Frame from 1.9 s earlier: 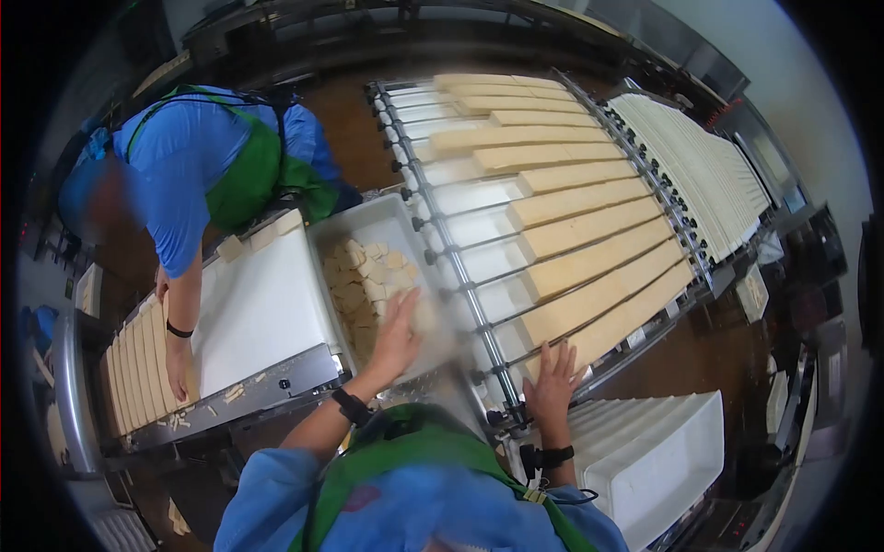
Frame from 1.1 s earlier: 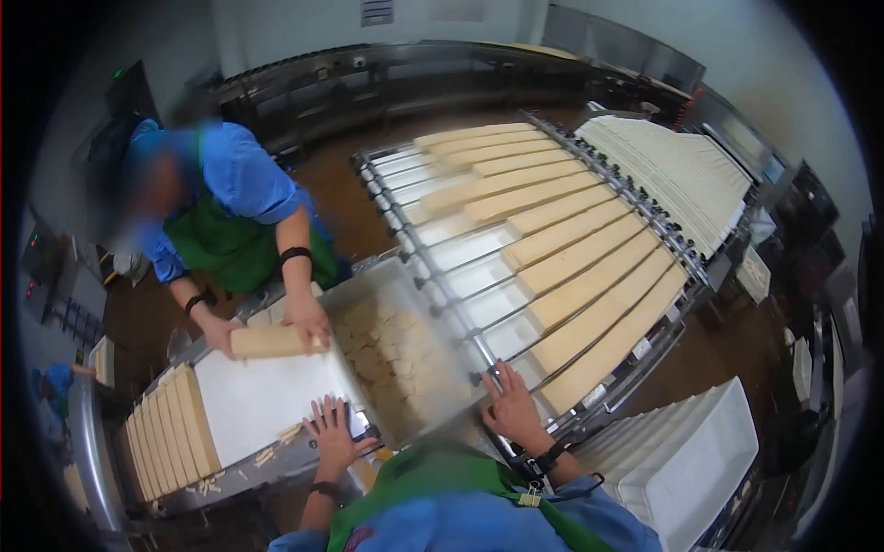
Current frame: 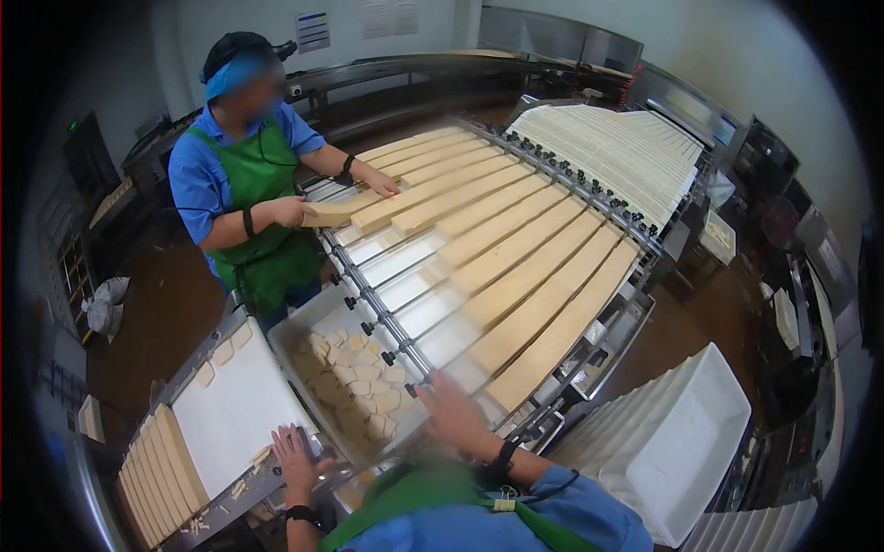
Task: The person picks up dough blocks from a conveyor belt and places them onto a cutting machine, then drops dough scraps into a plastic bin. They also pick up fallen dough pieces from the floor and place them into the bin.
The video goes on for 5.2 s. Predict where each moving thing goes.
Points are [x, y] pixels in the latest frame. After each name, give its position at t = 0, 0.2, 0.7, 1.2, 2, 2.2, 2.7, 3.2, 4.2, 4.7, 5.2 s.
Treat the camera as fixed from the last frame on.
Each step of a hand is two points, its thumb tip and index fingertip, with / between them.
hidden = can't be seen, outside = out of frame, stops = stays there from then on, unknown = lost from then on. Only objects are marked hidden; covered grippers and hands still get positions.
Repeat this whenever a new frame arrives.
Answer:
long dough block: [168, 460] [168, 460] [168, 460] [168, 460] [168, 460] [168, 460] [168, 460] [168, 460] [170, 450] [213, 413] [304, 301]
left hand: [332, 464]/[289, 427] [332, 464]/[290, 427] [332, 464]/[290, 425] [331, 461]/[291, 426] [324, 458]/[286, 423] [324, 458]/[287, 422] [280, 453]/[261, 431] [204, 501]/[195, 510] [193, 478]/[176, 482] [225, 456]/[200, 441] [285, 344]/[264, 317]
right hand: [433, 418]/[420, 385] [434, 418]/[421, 386] [431, 417]/[419, 384] [428, 417]/[416, 384] [423, 417]/[402, 382] [423, 416]/[403, 381] [384, 403]/[372, 374] [193, 446]/[172, 433] [166, 416]/[165, 406] [227, 382]/[235, 369] [340, 263]/[356, 248]

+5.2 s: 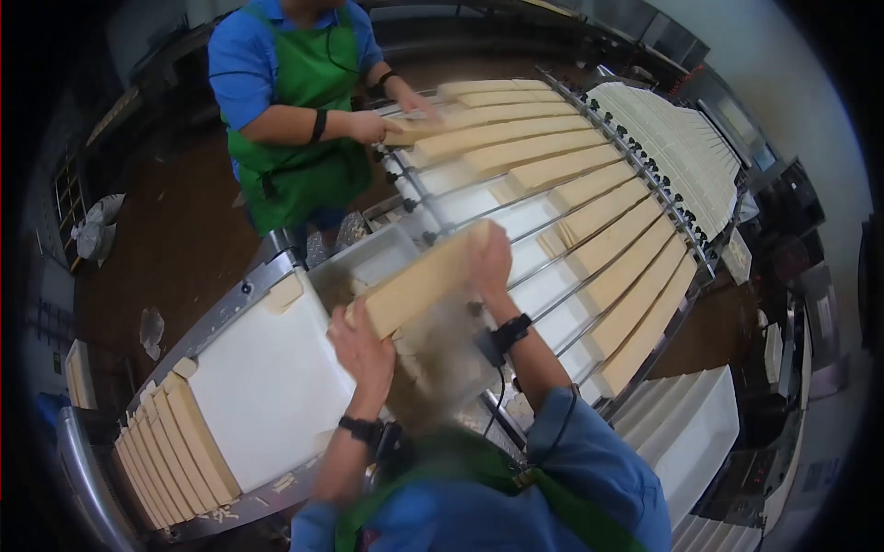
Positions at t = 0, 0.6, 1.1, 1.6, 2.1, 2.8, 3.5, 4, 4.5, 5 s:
long dough block: [421, 283] [508, 220] [513, 219] [532, 213] stops
long dough block: [202, 442] [202, 442] [202, 442] [202, 442] [216, 435] [272, 403] [503, 265] [525, 252] [547, 242] [533, 251]
dough end scrap: hidden hidden hidden hidden hidden hidden hidden hidden [495, 258] [375, 304]
left hand: [380, 332]/[358, 298] [497, 227]/[476, 199] [452, 244]/[438, 213] [240, 464]/[220, 473] [235, 480]/[212, 487] [274, 445]/[241, 431] [480, 298]/[469, 252] [506, 273]/[489, 238] [484, 267]/[482, 243] [395, 336]/[390, 312]
right hand: [469, 235]/[488, 220] [521, 206]/[540, 191] [473, 238]/[483, 209] [242, 360]/[226, 345] [189, 401]/[181, 385] [272, 364]/[282, 340] [540, 227]/[548, 230] [543, 233]/[563, 223] [493, 273]/[505, 242] [486, 277]/[481, 264]

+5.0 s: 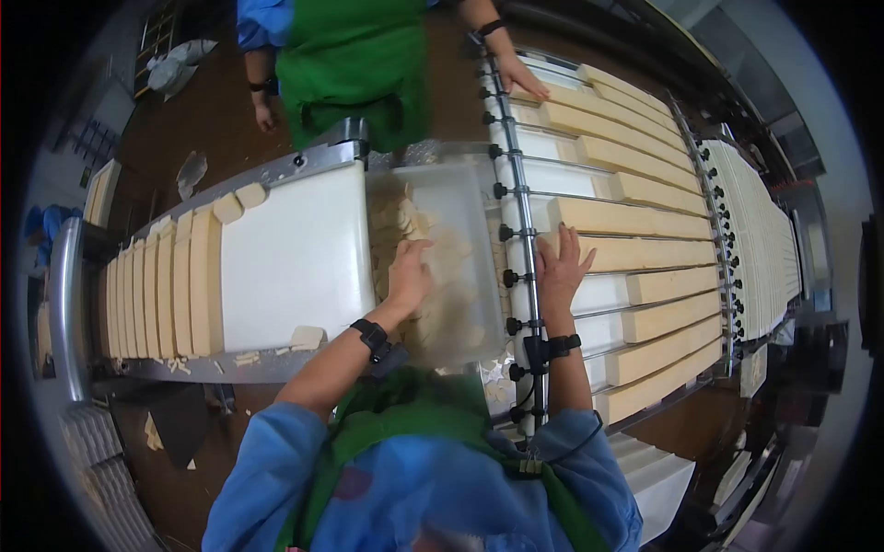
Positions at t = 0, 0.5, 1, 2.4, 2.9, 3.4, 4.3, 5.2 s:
long dough block: [206, 282] [206, 282] [224, 275] [465, 281] [586, 294] [610, 293] stops
long dough block: [184, 288] [184, 288] [184, 288] [184, 288] [184, 288] [184, 288] [184, 288] [217, 284]
left hand: [423, 267]/[429, 242] [366, 322]/[365, 297] [216, 347]/[191, 348] [396, 313]/[394, 272] [564, 303]/[566, 266] [532, 292]/[546, 265] [248, 340]/[226, 327] [232, 335]/[203, 326]
right hand: [538, 254]/[539, 240] [530, 252]/[548, 223] [214, 251]/[207, 229] [549, 266]/[570, 258] [622, 284]/[639, 287] [554, 302]/[573, 272] [494, 274]/[490, 257] [218, 227]/[226, 214]

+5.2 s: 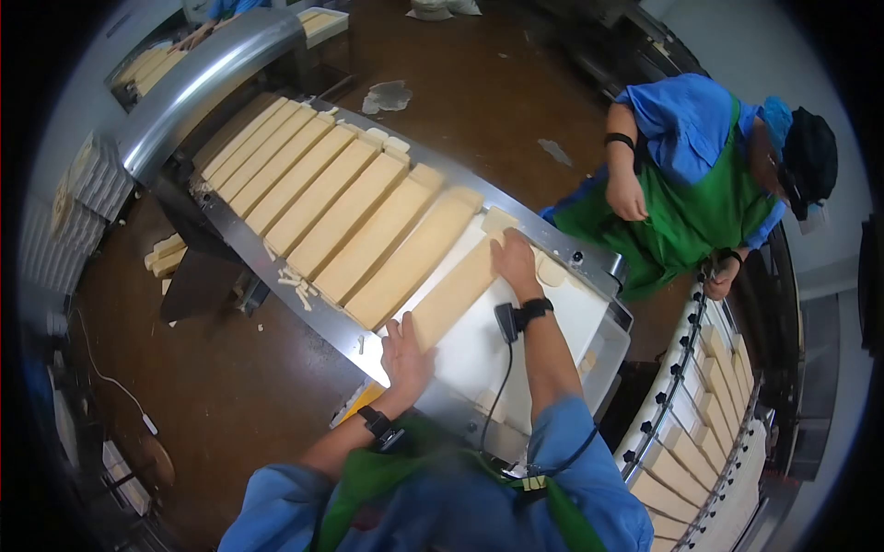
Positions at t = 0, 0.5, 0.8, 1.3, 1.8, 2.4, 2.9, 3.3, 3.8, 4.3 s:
long dough block: [453, 293] [513, 350] [591, 440] [629, 515] [646, 526] stops
long dough block: [413, 259] [413, 259] [413, 259] [413, 259] [413, 259] [413, 259] [456, 288] [497, 321] [559, 412] [616, 549]
left hand: [433, 352]/[407, 315] [462, 362]/[466, 325] [540, 432]/[562, 404] [630, 527]/[652, 514] [629, 519]/[642, 507] [499, 405]/[492, 380] [430, 354]/[402, 320] [456, 364]/[443, 323] [499, 412]/[519, 377] outside/[618, 538]
right hand: [490, 242]/[504, 239] [560, 342]/[573, 344] [623, 448]/[635, 450] [647, 514]/[646, 519] [616, 514]/[639, 508] [604, 446]/[625, 431] [483, 243]/[495, 226] [537, 288]/[552, 288] [596, 418]/[613, 419] [639, 547]/[640, 547]

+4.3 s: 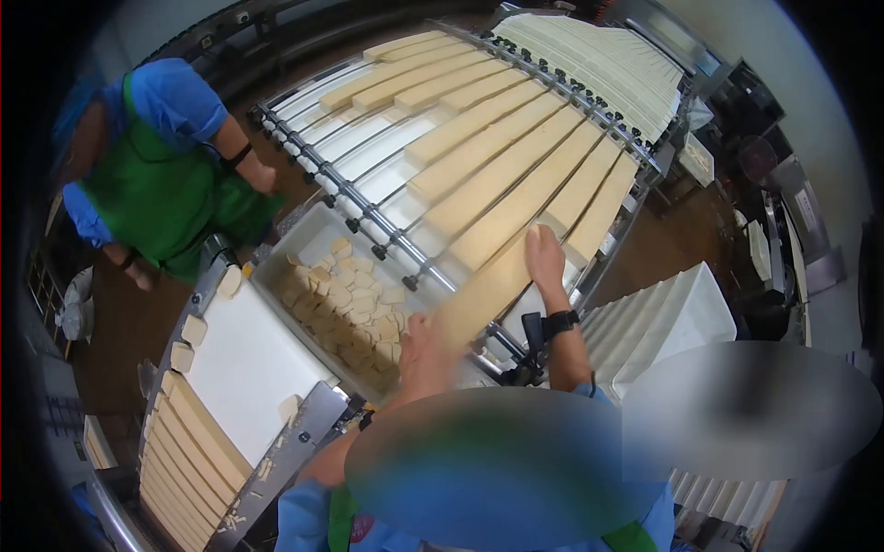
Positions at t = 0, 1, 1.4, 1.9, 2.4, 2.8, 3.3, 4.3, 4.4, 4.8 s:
long dough block: [486, 294] [532, 248] [531, 248] [537, 243] [530, 247] [541, 237] [553, 235] [553, 235] [553, 235] hidden
left hand: [461, 350]/[442, 307] [417, 325]/[409, 291] [393, 358]/[379, 338] [420, 384]/[407, 368] [422, 391]/[411, 378] [420, 411]/[408, 400] [403, 435]/[394, 428] [390, 445]/[382, 441] [395, 438]/[387, 433] [408, 416]/[402, 404]
right hand: [533, 230]/[543, 223] [487, 312]/[477, 304] [484, 310]/[481, 302] [482, 318]/[474, 311] [485, 309]/[474, 302] [480, 302]/[461, 276] [470, 317]/[457, 281] [417, 415]/[419, 403] [418, 411]/[421, 398] [421, 394]/[414, 383]

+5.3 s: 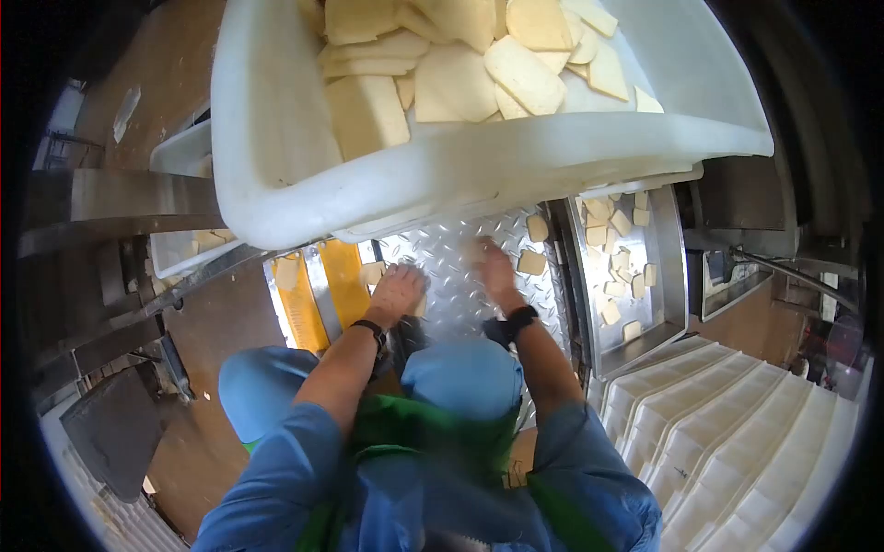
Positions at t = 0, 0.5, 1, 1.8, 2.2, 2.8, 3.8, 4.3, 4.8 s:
handful of dough slices: [472, 253] [537, 230] [439, 254] [423, 282] [423, 276] [424, 274] [465, 337] hidden hidden
handful of dough slices: [417, 302] [422, 314] [388, 284] [385, 240] [346, 254] [303, 271] [414, 337] hidden hidden
left hand: [415, 291]/[420, 280] [424, 306]/[428, 297] [379, 278]/[378, 264] [379, 247]/[379, 241] [357, 265]/[353, 250] [314, 274]/[290, 269] [421, 348]/[406, 328] unknown
right hand: [472, 259]/[471, 243] [532, 240]/[551, 219] [441, 264]/[439, 244] [421, 291]/[424, 273] [420, 286]/[423, 268] [424, 284]/[428, 268] [472, 355]/[475, 319] unknown

